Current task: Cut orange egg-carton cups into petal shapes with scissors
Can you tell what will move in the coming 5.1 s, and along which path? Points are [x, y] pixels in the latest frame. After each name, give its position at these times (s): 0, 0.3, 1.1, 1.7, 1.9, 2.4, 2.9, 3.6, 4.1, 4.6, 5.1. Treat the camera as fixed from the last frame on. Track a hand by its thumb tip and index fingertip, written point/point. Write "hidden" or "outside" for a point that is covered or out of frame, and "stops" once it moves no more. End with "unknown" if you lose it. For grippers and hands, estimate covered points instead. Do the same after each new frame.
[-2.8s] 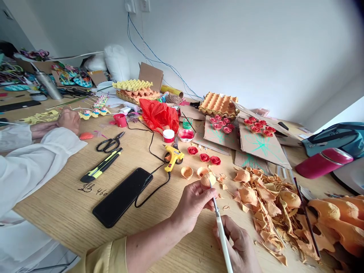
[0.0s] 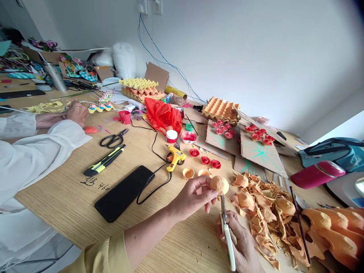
left hand: [223, 192]/[218, 194] [224, 193]/[219, 196] [220, 190]/[215, 194] [229, 198]/[217, 193] [229, 198]/[217, 193] [220, 190]/[214, 190] [212, 181]/[209, 186] [215, 188]/[216, 190] [223, 194]/[217, 195] stops
right hand: [219, 233]/[219, 234] [220, 232]/[218, 234] [221, 232]/[219, 237] [219, 231]/[217, 240] [219, 231]/[219, 241] [223, 236]/[222, 240] [228, 241]/[220, 238] [221, 230]/[225, 238] [220, 228]/[222, 234] [219, 232]/[218, 233] [219, 233]/[217, 232]

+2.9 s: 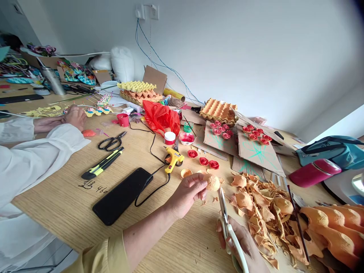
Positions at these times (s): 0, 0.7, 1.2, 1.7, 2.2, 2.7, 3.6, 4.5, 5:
orange egg-carton cup: [212, 183] [217, 186] [215, 185] [216, 186] [216, 187] [214, 184] [209, 181] [204, 183] [213, 184]
left hand: [209, 181]/[206, 186] [212, 188]/[213, 191] [220, 194]/[214, 195] [221, 194]/[215, 195] [220, 196]/[215, 196] [219, 193]/[214, 194] [214, 188]/[210, 185] [202, 175]/[201, 180] [209, 185]/[212, 189]
right hand: [226, 241]/[219, 238] [219, 230]/[223, 238] [218, 229]/[220, 235] [217, 232]/[216, 233] [217, 233]/[215, 233] [218, 232]/[217, 240] [217, 231]/[219, 241] [222, 236]/[217, 239] [222, 232]/[218, 236]

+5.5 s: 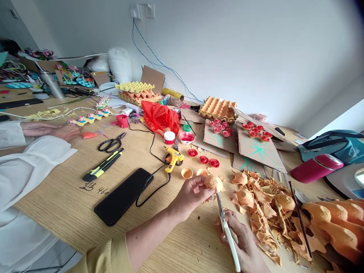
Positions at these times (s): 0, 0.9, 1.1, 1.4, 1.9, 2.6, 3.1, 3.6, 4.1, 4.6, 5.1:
white-handled scissors: [224, 220] [223, 220] [223, 220] [223, 219] [221, 220] [225, 217] [235, 208] [233, 204] [230, 205] [234, 204] [235, 204]
orange egg-carton cup: [214, 184] [215, 184] [214, 184] [214, 184] [211, 184] [206, 176] [189, 162] [185, 181] [178, 191] stops
left hand: [218, 190]/[212, 191] [218, 191]/[213, 193] [218, 190]/[214, 191] [217, 189]/[213, 190] [221, 194]/[214, 193] [210, 182]/[208, 182] [197, 168]/[194, 164] [190, 190]/[192, 175] [185, 204]/[181, 190] [181, 199]/[179, 189] [189, 179]/[192, 169]
right hand: [219, 231]/[221, 235] [218, 233]/[216, 232] [220, 232]/[218, 234] [220, 230]/[222, 240] [220, 231]/[220, 239] [222, 230]/[227, 240] [230, 222]/[229, 226] [231, 222]/[235, 224] [230, 224]/[235, 226] [234, 223]/[236, 219] [234, 222]/[237, 219]

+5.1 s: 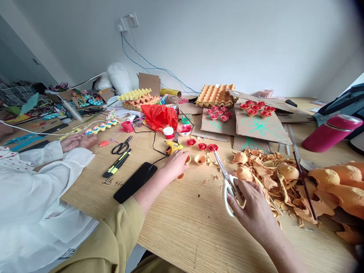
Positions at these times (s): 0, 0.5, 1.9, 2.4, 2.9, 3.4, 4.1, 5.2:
white-handled scissors: [227, 178] [227, 178] [248, 171] [246, 173] [230, 183] [226, 184] stops
orange egg-carton cup: [200, 159] [201, 158] [220, 175] [224, 183] [211, 169] stops
left hand: [189, 165]/[190, 156] [197, 161]/[200, 153] [215, 173]/[215, 174] [223, 182]/[223, 180] [208, 166]/[211, 166] [210, 170]/[213, 165] [212, 171]/[215, 162] [212, 172]/[215, 163]
right hand: [226, 193]/[230, 191] [226, 193]/[230, 191] [231, 186]/[234, 176] [230, 186]/[233, 178] [227, 194]/[233, 198] [227, 197]/[229, 194] [224, 197]/[234, 201] [225, 198]/[230, 194]

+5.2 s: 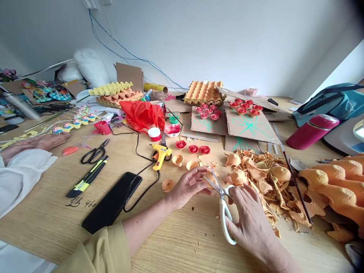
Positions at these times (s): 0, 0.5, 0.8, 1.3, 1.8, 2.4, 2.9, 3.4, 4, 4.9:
right hand: [222, 211]/[228, 206] [221, 211]/[233, 216] [222, 210]/[234, 220] [219, 210]/[229, 211] [220, 211]/[233, 218] [221, 209]/[230, 209] [221, 211]/[233, 218] [221, 209]/[232, 218] [219, 211]/[231, 218] [221, 209]/[231, 214]

